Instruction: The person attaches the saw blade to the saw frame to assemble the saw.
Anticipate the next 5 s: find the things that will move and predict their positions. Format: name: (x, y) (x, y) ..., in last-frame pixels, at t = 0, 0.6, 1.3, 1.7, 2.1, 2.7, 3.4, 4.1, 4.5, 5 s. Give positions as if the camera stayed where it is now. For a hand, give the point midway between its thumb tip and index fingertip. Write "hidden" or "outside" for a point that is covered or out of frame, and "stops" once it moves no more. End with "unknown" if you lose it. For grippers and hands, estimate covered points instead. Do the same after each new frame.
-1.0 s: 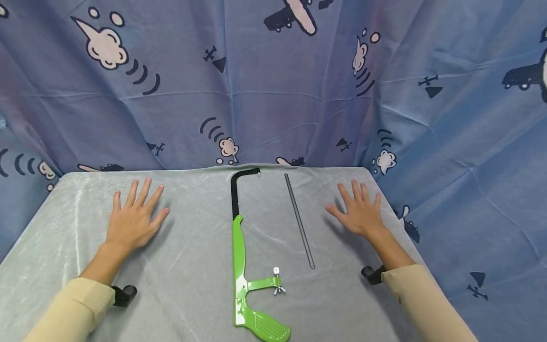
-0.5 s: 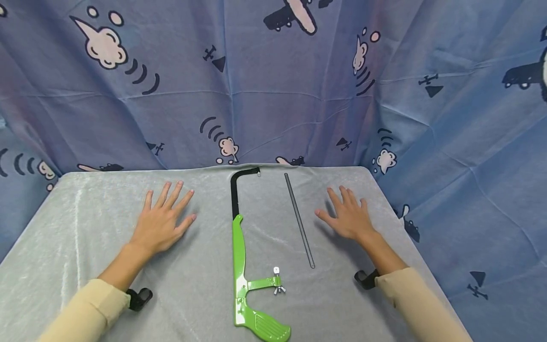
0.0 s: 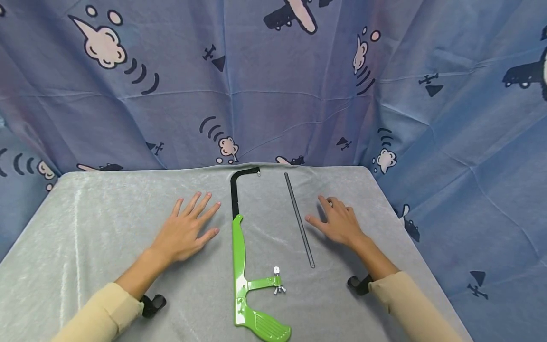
thin metal saw blade: (299, 219) (299, 219) (299, 219) (299, 219) (299, 219) (298, 220) (297, 219) (291, 220) (287, 220) (280, 219)
left hand: (229, 216) (251, 235) (263, 251) (271, 261) (277, 267) (278, 273) (278, 279) (277, 284) stops
right hand: (322, 206) (312, 215) (309, 219) (309, 220) (309, 220) (308, 220) (307, 218) (302, 219) (298, 219) (290, 217)

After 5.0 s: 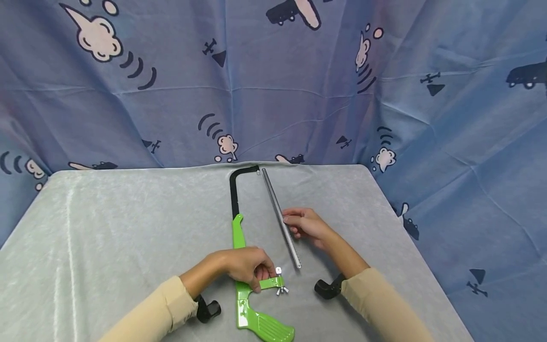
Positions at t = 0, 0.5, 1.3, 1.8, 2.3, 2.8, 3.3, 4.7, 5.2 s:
thin metal saw blade: (281, 219) (275, 217) (274, 217) (272, 218) (270, 219) stops
right hand: (291, 217) (285, 216) (284, 218) (283, 219) (280, 220) (278, 221) (279, 222) (290, 252) (290, 275)

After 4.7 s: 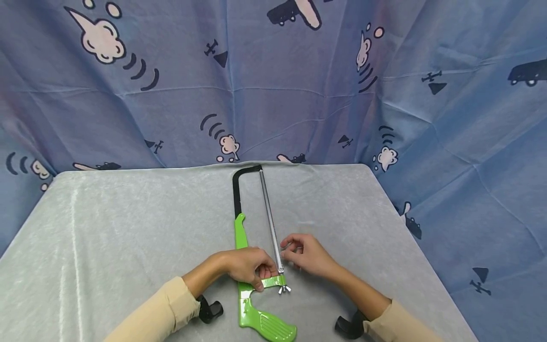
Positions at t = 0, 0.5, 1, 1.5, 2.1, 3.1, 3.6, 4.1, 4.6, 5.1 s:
right hand: (292, 251) (292, 274) (298, 288) (297, 292) (295, 291) (299, 296) (296, 295) (295, 290) stops

